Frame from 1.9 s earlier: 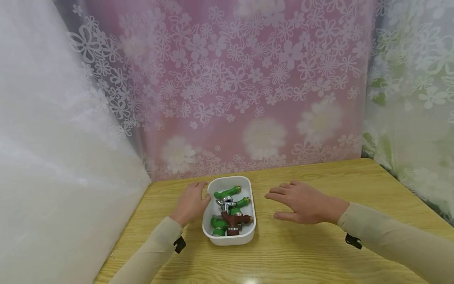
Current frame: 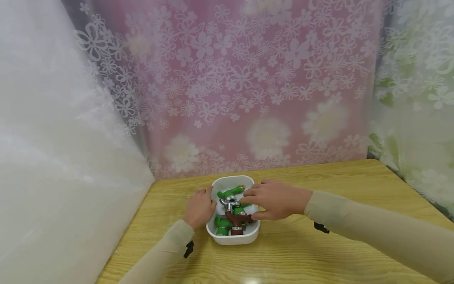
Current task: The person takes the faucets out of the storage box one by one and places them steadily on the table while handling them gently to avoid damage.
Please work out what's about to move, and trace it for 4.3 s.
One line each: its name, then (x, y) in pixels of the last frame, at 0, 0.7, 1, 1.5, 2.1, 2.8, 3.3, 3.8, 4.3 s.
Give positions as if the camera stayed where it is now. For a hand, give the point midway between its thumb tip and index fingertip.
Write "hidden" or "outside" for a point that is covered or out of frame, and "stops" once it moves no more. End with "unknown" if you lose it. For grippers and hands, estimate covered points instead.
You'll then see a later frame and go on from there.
brown faucet: (238, 221) (238, 221) (238, 221) (236, 225) (237, 224) (236, 220) (241, 209) (254, 205) (264, 204)
right hand: (250, 209) (236, 215) (233, 218) (234, 221) (235, 221) (237, 214) (245, 204) (258, 200) (269, 199)

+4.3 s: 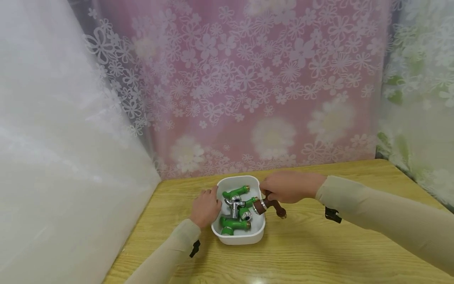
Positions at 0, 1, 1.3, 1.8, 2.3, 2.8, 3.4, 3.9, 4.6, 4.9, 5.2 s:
brown faucet: (269, 204) (282, 206) (284, 207) (287, 207) (288, 208) (289, 208) (290, 209) (288, 208) (283, 206) (281, 205) (279, 203)
right hand: (273, 200) (285, 201) (285, 201) (288, 199) (290, 200) (290, 201) (287, 206) (286, 207) (283, 205) (280, 204) (279, 203)

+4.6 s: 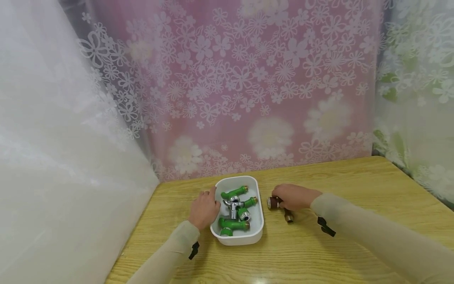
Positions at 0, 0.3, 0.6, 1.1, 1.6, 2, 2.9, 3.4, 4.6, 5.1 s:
brown faucet: (281, 205) (278, 204) (278, 202) (274, 201) (273, 200) (270, 199) (265, 195) stops
right hand: (281, 204) (278, 203) (277, 202) (272, 201) (271, 201) (271, 200) (261, 194) (246, 207) (229, 231) (231, 230)

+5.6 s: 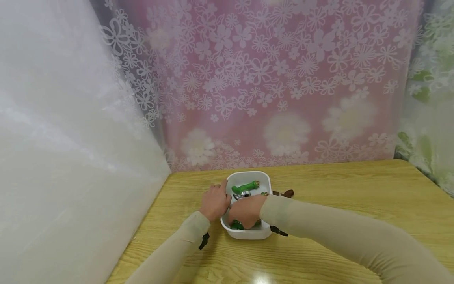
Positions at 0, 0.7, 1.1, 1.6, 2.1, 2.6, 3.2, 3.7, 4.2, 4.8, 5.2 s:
green faucet: (239, 223) (241, 223) (241, 220) (243, 212) (251, 206) (266, 199) (288, 197) (301, 196) (309, 198) stops
right hand: (244, 226) (245, 224) (243, 221) (245, 212) (253, 207) (269, 200) (290, 199) (304, 201) (311, 202) stops

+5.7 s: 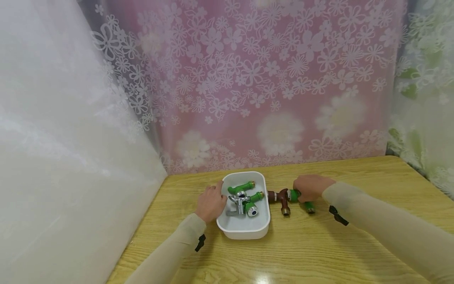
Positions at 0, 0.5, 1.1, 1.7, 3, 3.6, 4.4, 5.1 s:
right hand: (304, 199) (304, 198) (305, 198) (305, 197) (269, 192) (250, 200) (241, 208) (245, 209)

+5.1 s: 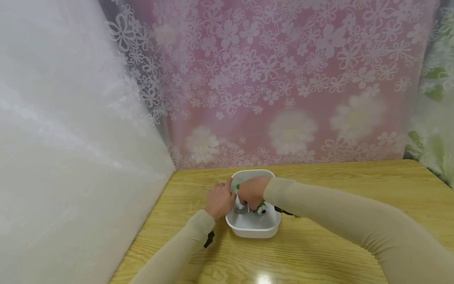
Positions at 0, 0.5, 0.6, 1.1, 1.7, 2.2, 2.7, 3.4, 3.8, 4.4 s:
chrome faucet: (246, 206) (248, 206) (248, 206) (249, 205) (256, 197) (272, 191) (292, 193) (316, 192) (328, 194) (339, 198)
right hand: (255, 208) (255, 206) (255, 205) (258, 203) (267, 198) (282, 190) (303, 191) (326, 195) (337, 195) (349, 200)

